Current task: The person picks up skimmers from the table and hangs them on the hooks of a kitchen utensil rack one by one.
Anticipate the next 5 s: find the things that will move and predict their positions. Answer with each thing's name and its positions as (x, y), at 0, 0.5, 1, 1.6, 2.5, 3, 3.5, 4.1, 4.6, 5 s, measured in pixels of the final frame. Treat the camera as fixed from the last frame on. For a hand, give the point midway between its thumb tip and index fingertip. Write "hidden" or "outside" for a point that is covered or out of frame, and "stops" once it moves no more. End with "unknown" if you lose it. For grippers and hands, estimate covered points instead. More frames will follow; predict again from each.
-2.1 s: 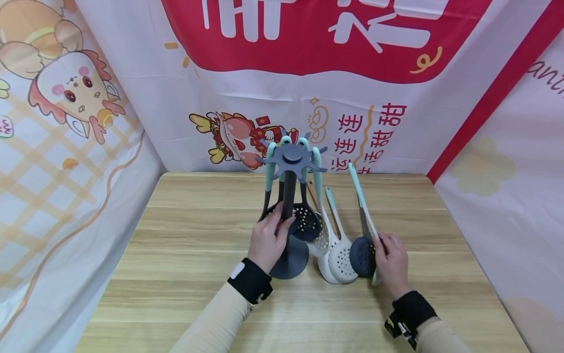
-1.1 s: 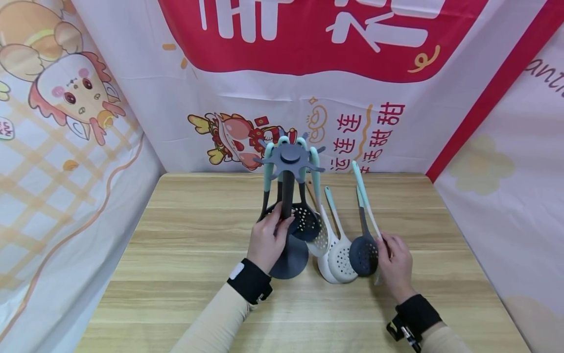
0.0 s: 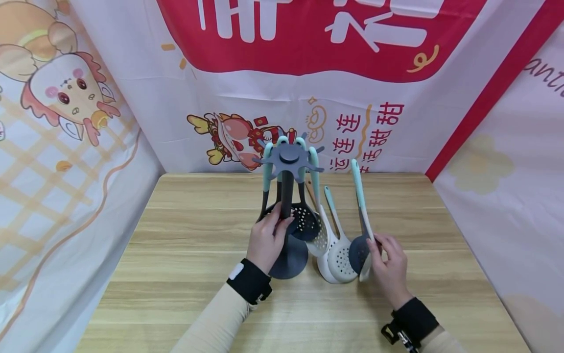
white skimmer with mint handle: (368, 224) (366, 224) (365, 225) (360, 225) (347, 224) (343, 225) (338, 226) (334, 227) (330, 227) (328, 228)
right hand: (365, 238) (361, 238) (358, 239) (352, 240) (343, 240) (341, 242) (337, 242) (333, 242) (328, 242) (325, 241)

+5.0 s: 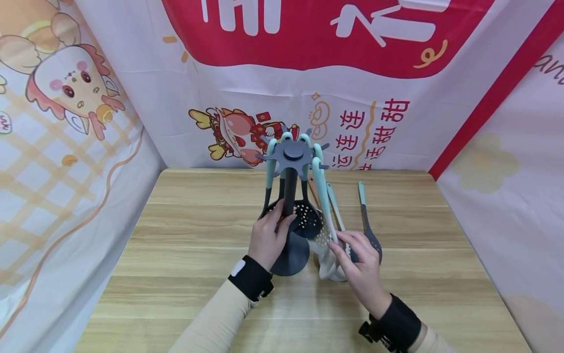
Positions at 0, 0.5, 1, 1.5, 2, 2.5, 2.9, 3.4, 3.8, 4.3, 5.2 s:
white skimmer with mint handle: (330, 226) (327, 223) (321, 222) stops
right hand: (327, 238) (323, 235) (316, 236) (314, 237) (315, 236) (325, 232) (340, 228) (356, 226) (361, 225) stops

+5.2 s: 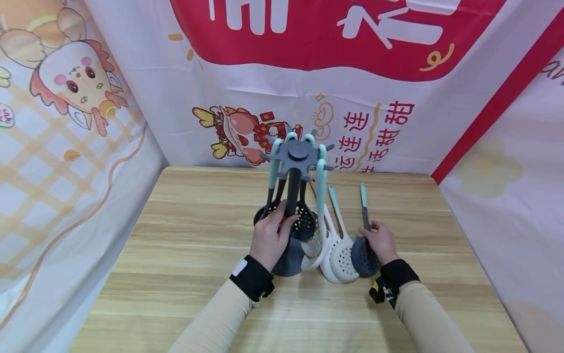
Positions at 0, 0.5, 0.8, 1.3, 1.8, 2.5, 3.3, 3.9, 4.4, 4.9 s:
gray skimmer with mint handle: (367, 227) (367, 227) (367, 226) (364, 226) (372, 224) (381, 226) (387, 226) (390, 228) (391, 227) (387, 224)
right hand: (363, 225) (361, 229) (358, 231) (356, 231) (362, 230) (370, 229) (374, 233) stops

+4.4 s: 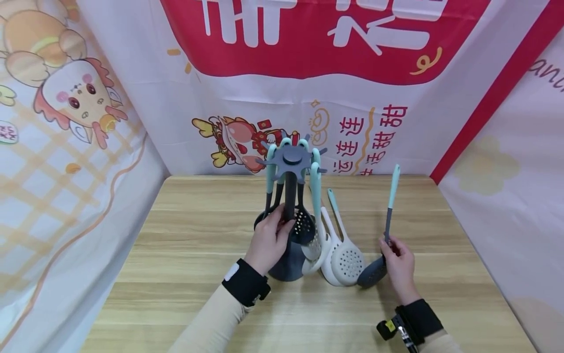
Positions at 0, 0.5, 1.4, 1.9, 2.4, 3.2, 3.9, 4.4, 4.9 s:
gray skimmer with mint handle: (388, 227) (383, 225) (375, 215) (371, 217) (365, 220) (350, 223) (345, 224) (341, 224) (338, 225)
right hand: (377, 236) (377, 234) (368, 228) (364, 231) (358, 235) (346, 239) (341, 238) (338, 238) (334, 239)

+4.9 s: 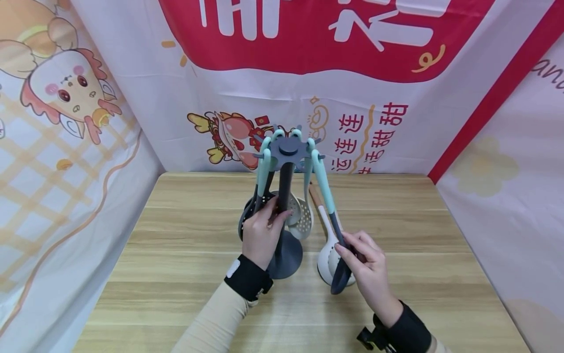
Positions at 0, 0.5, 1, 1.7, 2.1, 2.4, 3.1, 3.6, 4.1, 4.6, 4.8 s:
gray skimmer with mint handle: (336, 225) (329, 223) (321, 219) (317, 212) (313, 210) stops
white skimmer with mint handle: (334, 256) (334, 256) (334, 256) (334, 256) (334, 256) (334, 256) (334, 256) (340, 231) (341, 232) stops
right hand: (332, 240) (326, 238) (317, 233) (313, 223) (307, 221) (312, 217) (334, 217) (336, 220) (337, 222) (336, 227) (337, 227)

